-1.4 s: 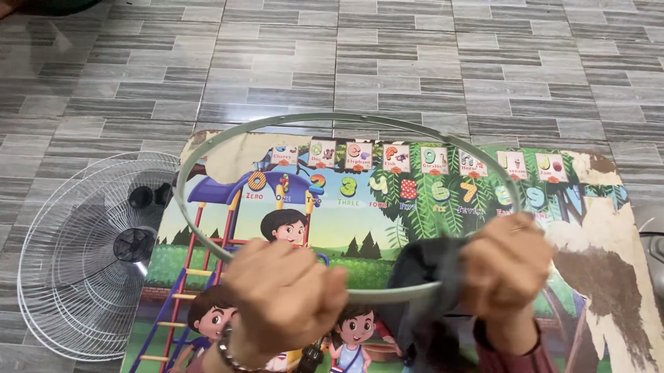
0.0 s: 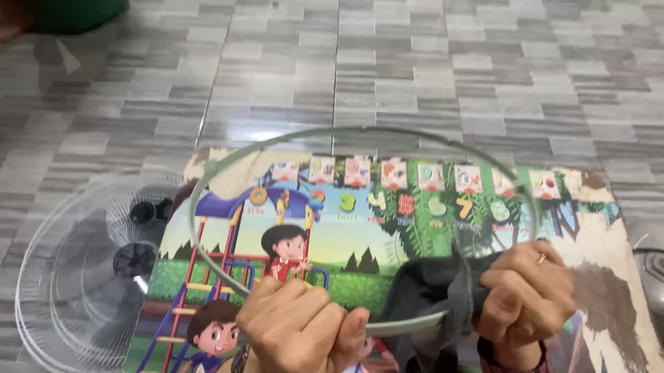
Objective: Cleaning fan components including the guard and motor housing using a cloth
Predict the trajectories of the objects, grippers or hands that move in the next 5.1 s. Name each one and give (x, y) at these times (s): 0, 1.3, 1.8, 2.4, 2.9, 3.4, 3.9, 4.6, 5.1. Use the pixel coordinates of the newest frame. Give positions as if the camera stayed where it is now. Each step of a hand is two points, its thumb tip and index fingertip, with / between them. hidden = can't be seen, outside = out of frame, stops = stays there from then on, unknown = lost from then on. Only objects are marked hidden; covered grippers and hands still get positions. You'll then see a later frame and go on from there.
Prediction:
pale green fan guard ring: (363, 228) (381, 235) (369, 246) (289, 262) (346, 257) (352, 254) (339, 256) (337, 260) (336, 264)
dark grey cloth: (436, 303) (489, 285) (482, 292) (454, 334) (417, 335) (411, 316) (409, 314) (414, 335) (411, 321)
right hand: (498, 281)/(480, 292) (471, 326)/(482, 354) (393, 323)/(430, 356) (510, 263)/(508, 293) (438, 320)/(446, 349) (406, 321)/(419, 347) (403, 321)/(419, 344) (426, 317)/(439, 347) (398, 330)/(417, 355)

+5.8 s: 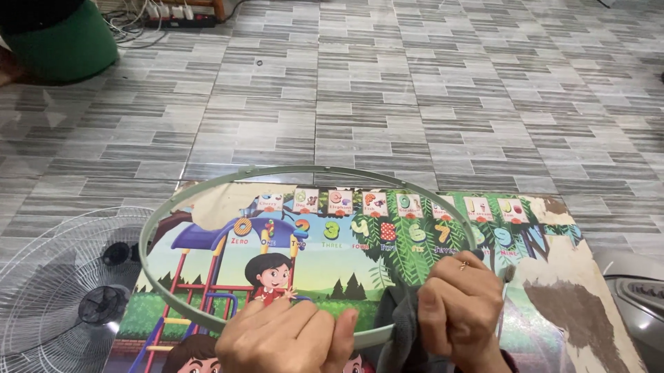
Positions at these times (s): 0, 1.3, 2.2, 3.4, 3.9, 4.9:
pale green fan guard ring: (309, 257) (319, 261) (316, 243) (335, 226) (308, 222) (331, 238)
dark grey cloth: (403, 323) (417, 324) (449, 304) (421, 298) (406, 323) (418, 303)
left hand: (344, 302)/(316, 346) (365, 329)/(331, 363) (272, 276)/(257, 310) (345, 340)/(330, 344) (274, 310)/(262, 332) (335, 349)/(304, 359)
right hand: (422, 288)/(432, 315) (442, 280)/(463, 309) (514, 232)/(515, 272) (374, 346)/(371, 333) (412, 301)/(408, 293) (386, 363)/(382, 348)

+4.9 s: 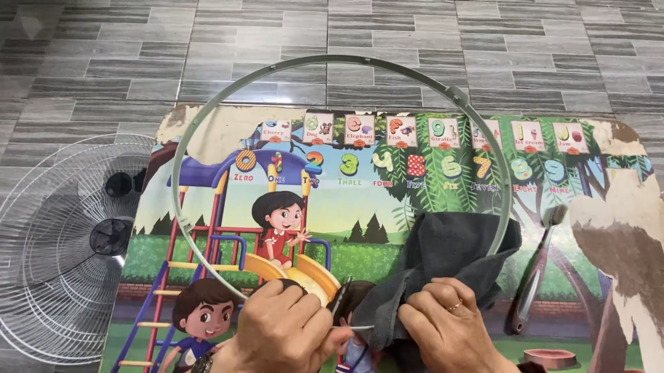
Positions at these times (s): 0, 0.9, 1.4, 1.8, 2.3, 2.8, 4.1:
pale green fan guard ring: (342, 193) (342, 197) (358, 209) (355, 213) (347, 195) (331, 180) (310, 183)
dark grey cloth: (444, 264) (439, 277) (451, 275) (447, 275) (443, 270) (433, 285) (463, 263)
left hand: (350, 322)/(315, 331) (293, 304)/(267, 327) (359, 344)/(320, 351) (356, 344)/(318, 355) (299, 296)/(289, 288) (316, 298)/(291, 303) (334, 318)/(291, 320)
right hand: (406, 326)/(402, 312) (458, 308)/(445, 294) (414, 330)/(412, 325) (419, 331)/(422, 323) (461, 297)/(453, 284) (434, 291)/(426, 280) (426, 306)/(419, 290)

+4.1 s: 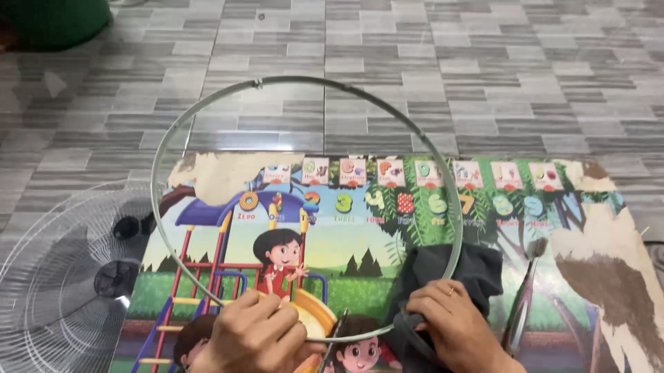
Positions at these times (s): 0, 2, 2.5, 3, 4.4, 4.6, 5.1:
pale green fan guard ring: (306, 209) (314, 216) (310, 217) (314, 216) (324, 208) (345, 208) (324, 221)
dark grey cloth: (448, 282) (443, 281) (440, 281) (445, 280) (432, 294) (435, 286) (433, 288)
right hand: (416, 325)/(409, 308) (400, 323)/(403, 311) (401, 324)/(401, 311) (397, 318)/(396, 304) (452, 298)/(448, 288) (435, 309)/(431, 300) (435, 321)/(437, 312)

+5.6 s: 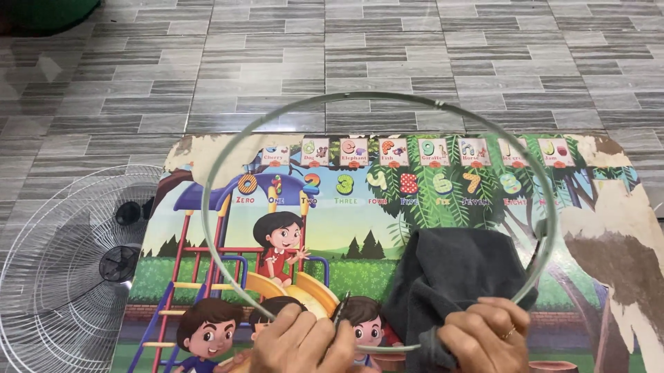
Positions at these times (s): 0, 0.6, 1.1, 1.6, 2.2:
pale green fan guard ring: (380, 222) (342, 214) (347, 216) (336, 218) (339, 229)
dark grey cloth: (456, 285) (444, 278) (436, 284) (439, 283) (447, 279)
left hand: (359, 342)/(338, 332) (343, 340)/(314, 306) (327, 342)/(287, 343) (344, 344)/(303, 349) (336, 339)/(303, 347)
right hand: (434, 329)/(440, 331) (441, 315)/(444, 310) (444, 304)/(440, 295) (436, 302)/(432, 297) (422, 322)/(425, 319)

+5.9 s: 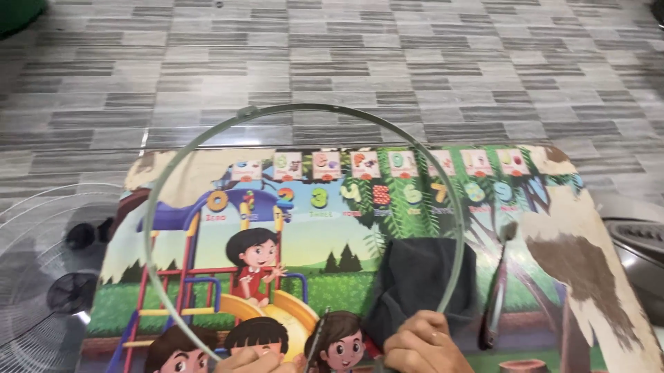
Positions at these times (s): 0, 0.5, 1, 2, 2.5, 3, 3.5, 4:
pale green fan guard ring: (305, 245) (323, 248) (318, 237) (309, 243) (326, 223) (302, 213) (307, 214) (333, 224)
dark grey cloth: (423, 285) (422, 287) (424, 285) (419, 289) (425, 279) (417, 287) (438, 293) (432, 287)
right hand: (418, 335)/(420, 332) (432, 324)/(427, 307) (395, 313)/(386, 308) (434, 329)/(427, 315) (403, 332)/(399, 321) (434, 313)/(414, 301) (474, 295)/(477, 277) (486, 289)/(474, 285)

